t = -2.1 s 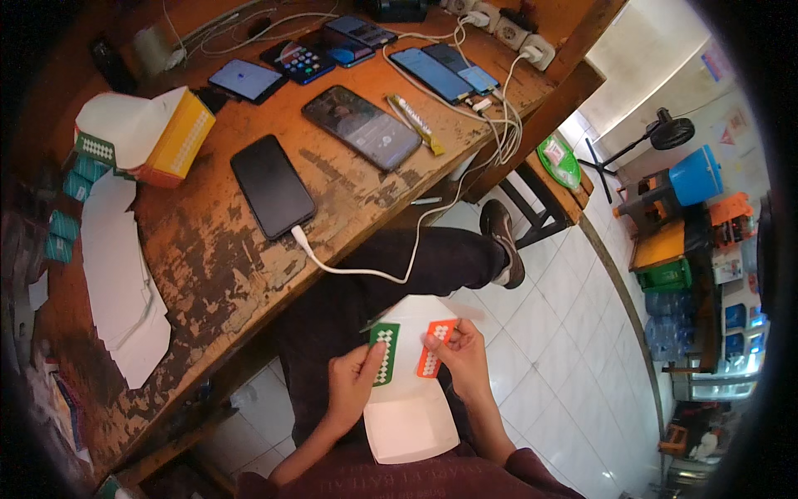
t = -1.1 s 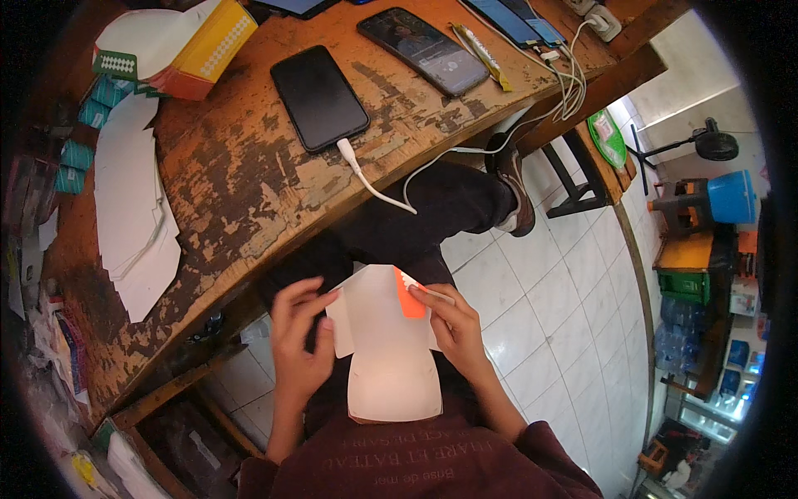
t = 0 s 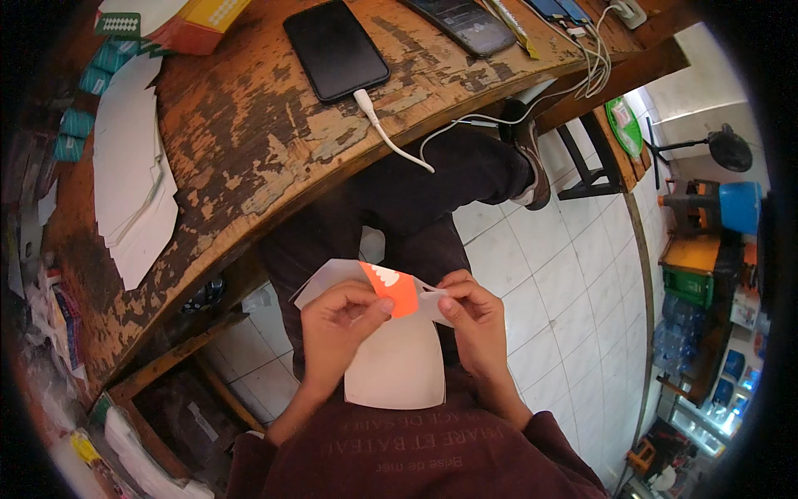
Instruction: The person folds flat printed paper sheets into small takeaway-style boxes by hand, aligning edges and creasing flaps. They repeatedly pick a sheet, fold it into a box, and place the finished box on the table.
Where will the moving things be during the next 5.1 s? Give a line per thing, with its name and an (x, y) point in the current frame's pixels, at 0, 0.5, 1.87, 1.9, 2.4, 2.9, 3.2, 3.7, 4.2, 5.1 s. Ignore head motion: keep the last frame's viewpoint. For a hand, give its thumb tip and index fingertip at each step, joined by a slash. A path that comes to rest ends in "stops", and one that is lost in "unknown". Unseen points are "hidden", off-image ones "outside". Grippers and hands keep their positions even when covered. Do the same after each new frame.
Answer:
green and orange paper takeaway box: (393, 331) (394, 327) (405, 311) (409, 313) (426, 308) (448, 271) (441, 286) (440, 289) (445, 285) (447, 283)
left hand: (387, 302)/(382, 300) (403, 307)/(391, 307) (368, 296)/(351, 274) (363, 292)/(345, 273) (388, 308)/(383, 293) (413, 308)/(407, 294) (402, 303)/(393, 291) (399, 308)/(393, 295) (403, 301)/(398, 285) (403, 304)/(398, 288)
right hand: (435, 305)/(432, 298) (421, 316)/(421, 303) (445, 269)/(443, 250) (446, 270)/(444, 251) (423, 294)/(428, 283) (443, 277)/(451, 267) (415, 302)/(418, 288) (414, 311)/(410, 290) (428, 303)/(427, 289) (423, 303)/(427, 296)

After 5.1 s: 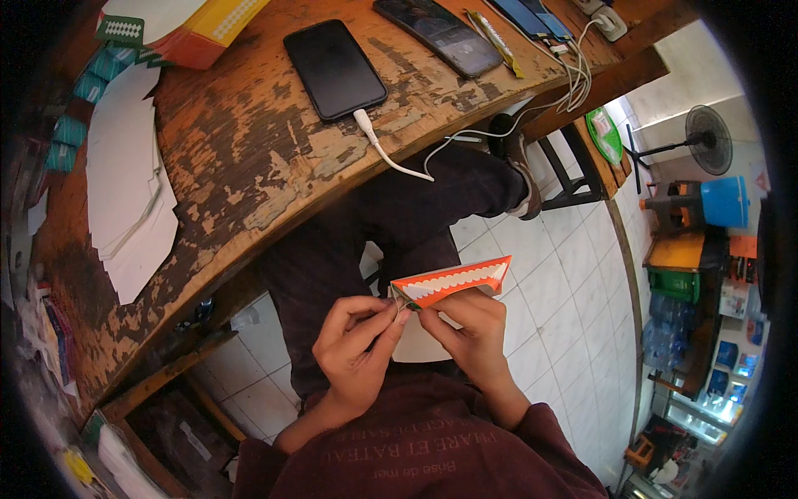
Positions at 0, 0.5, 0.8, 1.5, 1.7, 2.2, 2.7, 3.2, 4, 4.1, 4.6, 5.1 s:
green and orange paper takeaway box: (443, 292) (443, 290) (430, 293) (446, 295) (432, 283) (430, 340) (307, 272) hidden (120, 7) (129, 3) outside outside
stack of nested folded boxes: (181, 27) (181, 27) (181, 27) (181, 27) (181, 27) (181, 27) (181, 27) (181, 27) (182, 28) (187, 28) (183, 24) outside
left hand: (402, 314)/(397, 299) (406, 321)/(394, 299) (403, 314)/(369, 275) (401, 325)/(386, 277) (401, 307)/(385, 274) (404, 311)/(394, 265) (293, 276)/(317, 269) (178, 76)/(224, 32) (190, 47)/(152, 44) (200, 46)/(160, 37) (212, 52)/(187, 34) (134, 112)/(95, 129)
right hand: (420, 313)/(425, 305) (422, 312)/(423, 293) (401, 325)/(401, 301) (401, 316)/(408, 297) (401, 313)/(402, 296) (460, 294)/(455, 290) (405, 270)/(398, 231) (312, 173)/(393, 9) (236, 28)/outside (243, 37)/outside (242, 73)/outside (244, 25)/outside

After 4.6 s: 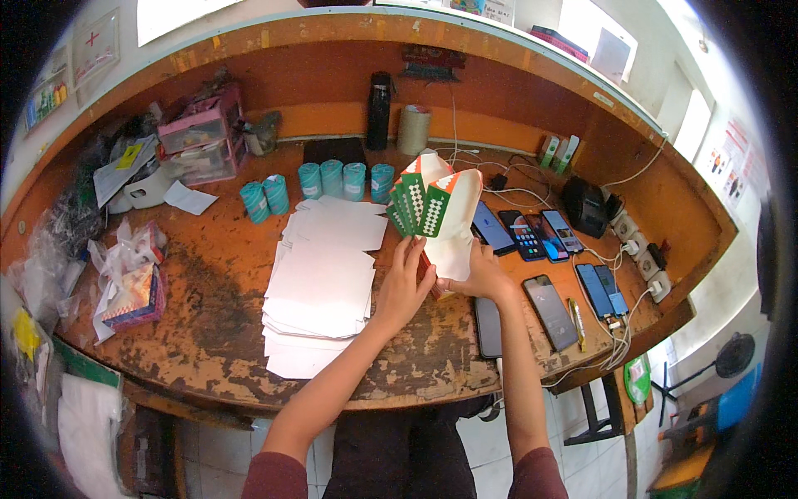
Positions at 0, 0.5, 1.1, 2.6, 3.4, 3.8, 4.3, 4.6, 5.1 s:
green and orange paper takeaway box: (449, 227) (454, 211) (446, 203) (460, 204) stops
stack of nested folded boxes: (424, 231) (433, 198) (424, 216) (464, 256) stops
small bunch of flat box sheets: hidden hidden hidden (350, 271) (369, 195) (408, 258) (466, 309) (491, 318) (496, 352)
left hand: (434, 268)/(422, 240) (339, 244)/(304, 224) (308, 253)/(291, 242) (351, 281)/(326, 267) (343, 229)/(314, 215) (381, 271)/(368, 244) (450, 408)/(449, 400) (448, 397)/(426, 370) (484, 438)/(466, 411)
right hand: (435, 289)/(476, 240) (444, 249)/(483, 227) (449, 244)/(479, 223) (394, 283)/(405, 273) (412, 266)/(413, 251) (442, 300)/(438, 291) (486, 398)/(501, 374) (483, 447)/(454, 411) (494, 431)/(495, 416)

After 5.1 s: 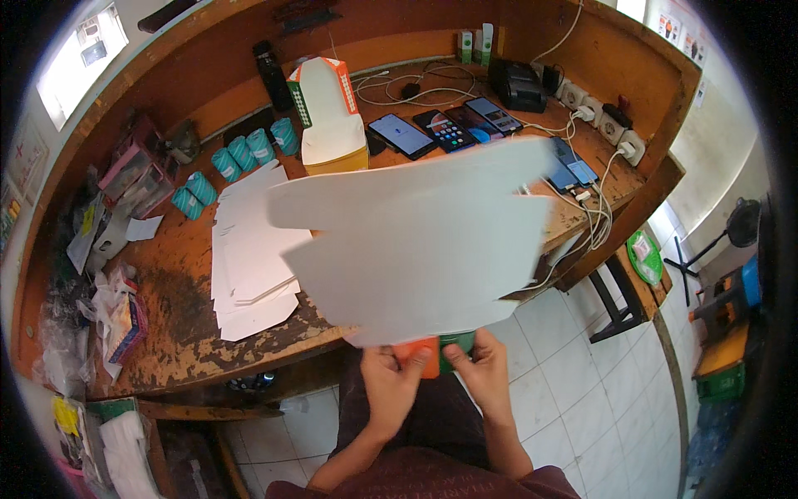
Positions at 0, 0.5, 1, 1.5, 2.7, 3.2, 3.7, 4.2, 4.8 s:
small bunch of flat box sheets: (418, 256) (433, 287) (451, 284) (429, 317) (406, 375) (407, 378) (355, 307) (340, 306) (315, 288)
left hand: (432, 357)/(406, 330) (418, 363)/(406, 332) (412, 381)/(409, 343) (397, 365)/(406, 355) (362, 283)/(419, 312) (393, 315)/(394, 332) (245, 245)/(269, 245) (223, 258)/(249, 253) (332, 365)/(339, 349)
right hand: (443, 346)/(447, 329) (485, 356)/(461, 319) (476, 329)/(466, 320) (450, 367)/(446, 365) (461, 352)/(438, 331) (455, 342)/(448, 299) (493, 349)/(480, 305) (454, 331)/(451, 314) (395, 322)/(393, 304)

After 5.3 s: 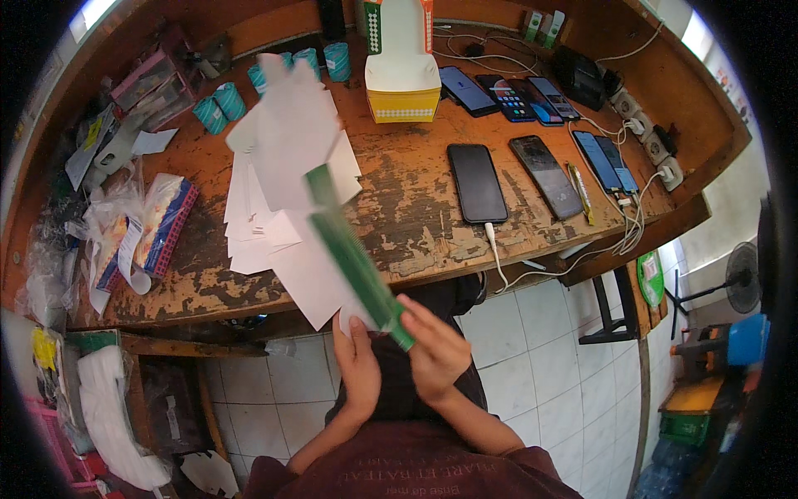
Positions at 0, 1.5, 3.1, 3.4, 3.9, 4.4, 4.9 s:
small bunch of flat box sheets: (318, 212) (360, 246) (342, 207) (335, 211) (339, 204) (352, 192) (335, 213)
single printed box sheet: hidden hidden hidden hidden hidden (348, 195) (283, 148)
left hand: (355, 319)/(351, 302) (368, 336)/(369, 322) (346, 278)/(313, 289) (332, 272)/(307, 288) (330, 286)/(330, 276) (351, 255)/(354, 244) (241, 215)/(239, 195)
right hand: (408, 329)/(400, 310) (460, 305)/(474, 290) (380, 271)/(383, 262) (376, 263)/(375, 248) (444, 296)/(447, 264) (406, 290)/(394, 264) (371, 274)/(365, 251)

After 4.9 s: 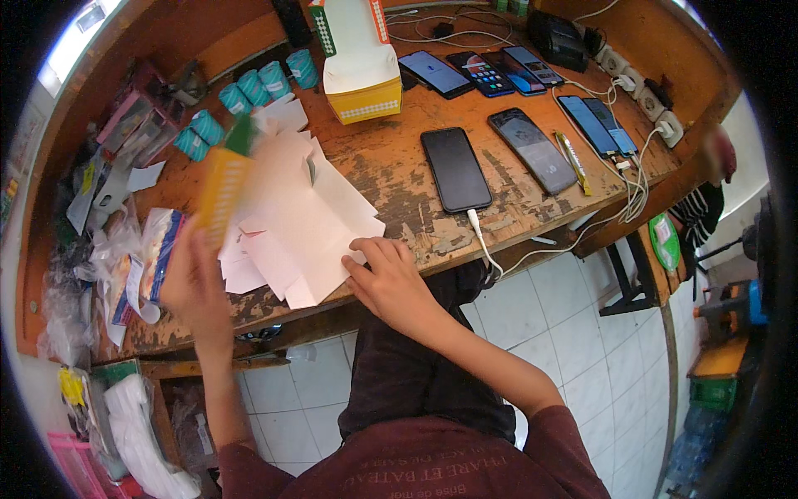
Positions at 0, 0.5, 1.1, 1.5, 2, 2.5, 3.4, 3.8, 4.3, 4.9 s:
single printed box sheet: (243, 175) (364, 247) (361, 251) (346, 245) (342, 240) (346, 247) (301, 353) (323, 397) (322, 406) (325, 382)
left hand: (215, 245)/(211, 226) (384, 372)/(387, 351) (424, 364)/(421, 362) (423, 358)/(426, 353) (422, 352)/(416, 342) (422, 345)/(423, 343) (349, 365)/(331, 342) (363, 369)/(338, 349) (373, 352)/(357, 331) (381, 330)/(377, 312)
right hand: (357, 279)/(347, 257) (441, 323)/(437, 317) (452, 342)/(448, 340) (444, 349)/(442, 347) (435, 353)/(432, 351) (433, 344)/(438, 327) (407, 376)/(402, 362) (400, 369)/(400, 364) (402, 372)/(403, 367) (403, 353)/(404, 341)

